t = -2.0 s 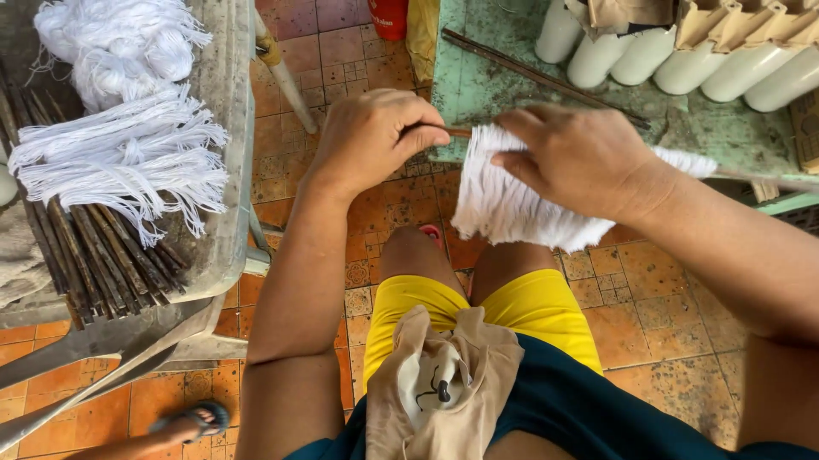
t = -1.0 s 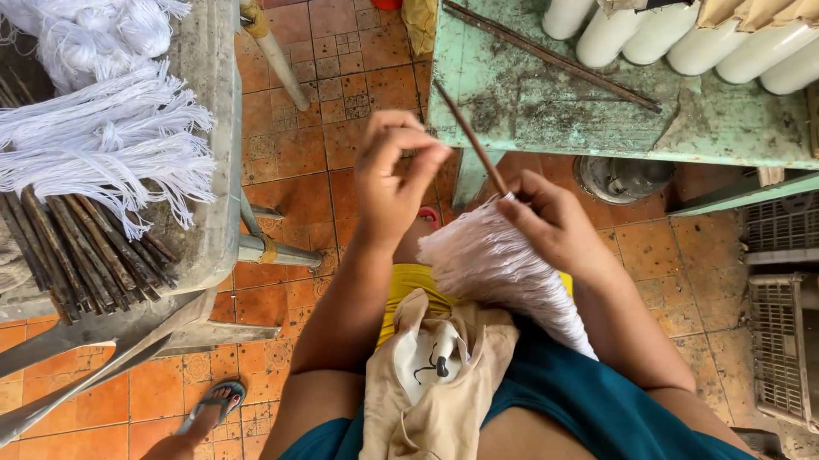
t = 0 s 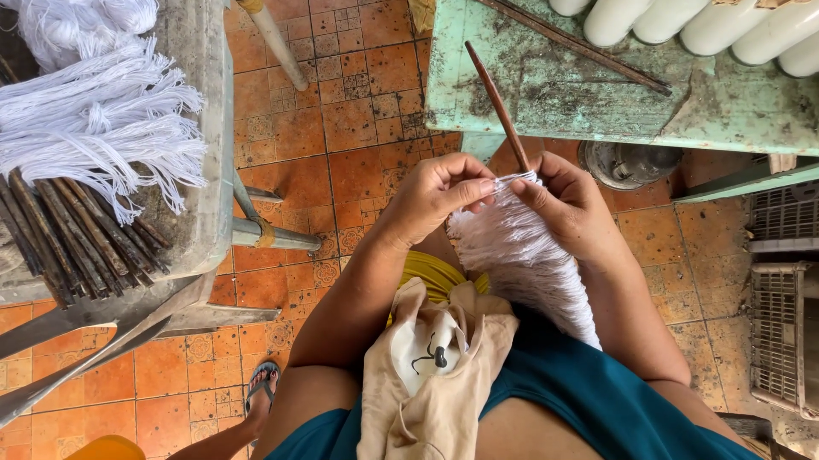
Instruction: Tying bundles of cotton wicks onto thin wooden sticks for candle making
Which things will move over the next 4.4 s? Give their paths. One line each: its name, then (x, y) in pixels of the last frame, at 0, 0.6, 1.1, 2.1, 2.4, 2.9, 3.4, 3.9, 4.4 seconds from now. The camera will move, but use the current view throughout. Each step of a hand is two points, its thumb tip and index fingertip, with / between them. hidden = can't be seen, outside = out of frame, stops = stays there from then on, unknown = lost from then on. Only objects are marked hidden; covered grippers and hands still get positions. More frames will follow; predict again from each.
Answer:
wooden stick hung with white cotton wicks: (527, 249) (525, 242) (528, 245) (557, 146) (553, 40) (569, 48) (609, 69) (606, 81) (601, 89)
left hand: (493, 184)/(496, 183) (493, 170)/(492, 174) (506, 160)/(504, 165) outside outside outside outside (493, 26)/(501, 8) (488, 41)/(485, 41)
right hand: (510, 184)/(512, 186) (522, 166)/(520, 161) (513, 169)/(512, 171) outside (702, 85)/(688, 58) (694, 54)/(698, 3) (734, 81)/(735, 19) (736, 90)/(739, 35) (734, 92)/(733, 38)

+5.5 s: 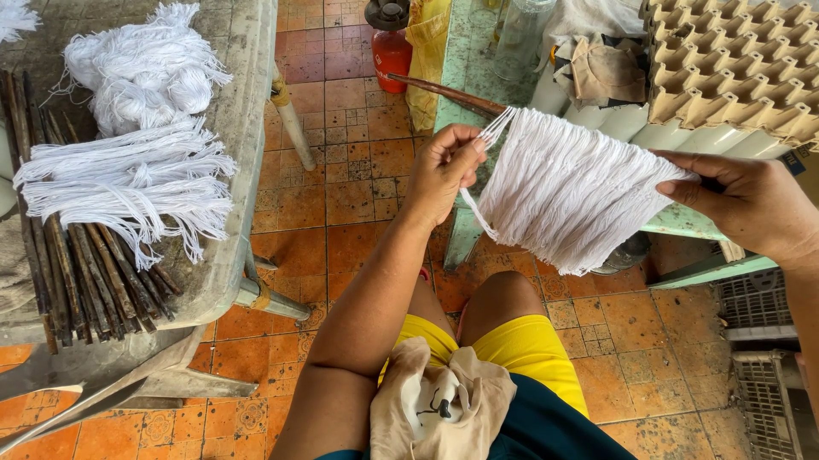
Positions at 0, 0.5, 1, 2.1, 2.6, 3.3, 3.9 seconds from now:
wooden stick hung with white cotton wicks: (573, 181) (571, 180) (570, 183) (552, 207) (547, 211) (536, 213) (504, 309)
left hand: (481, 147)/(482, 144) (478, 146)/(482, 145) (476, 144)/(482, 143) (498, 172)/(493, 163) (489, 171)/(498, 163) (461, 138)/(480, 124) (498, 195)/(502, 214)
right hand: (667, 193)/(661, 157) (664, 192)/(656, 156) (663, 193)/(654, 157) (639, 230)/(625, 196) (637, 234)/(619, 201) (627, 254)/(606, 223) (517, 258)/(516, 255)

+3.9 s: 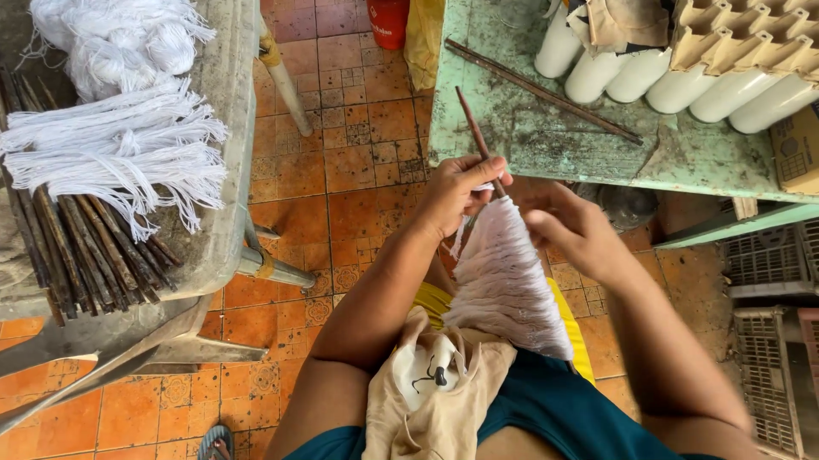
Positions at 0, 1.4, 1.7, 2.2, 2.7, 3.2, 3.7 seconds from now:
left hand: (502, 155)/(507, 176) (491, 191)/(493, 197) (501, 204)/(493, 207) (502, 197)/(497, 203) (506, 190)/(496, 198) (507, 206)/(503, 207) (478, 167)/(503, 155)
right hand: (522, 222)/(521, 219) (498, 199)/(501, 213) (501, 202)/(508, 210) (501, 201)/(507, 206) (504, 208)/(509, 211) (526, 209)/(525, 194) (505, 217)/(498, 216)

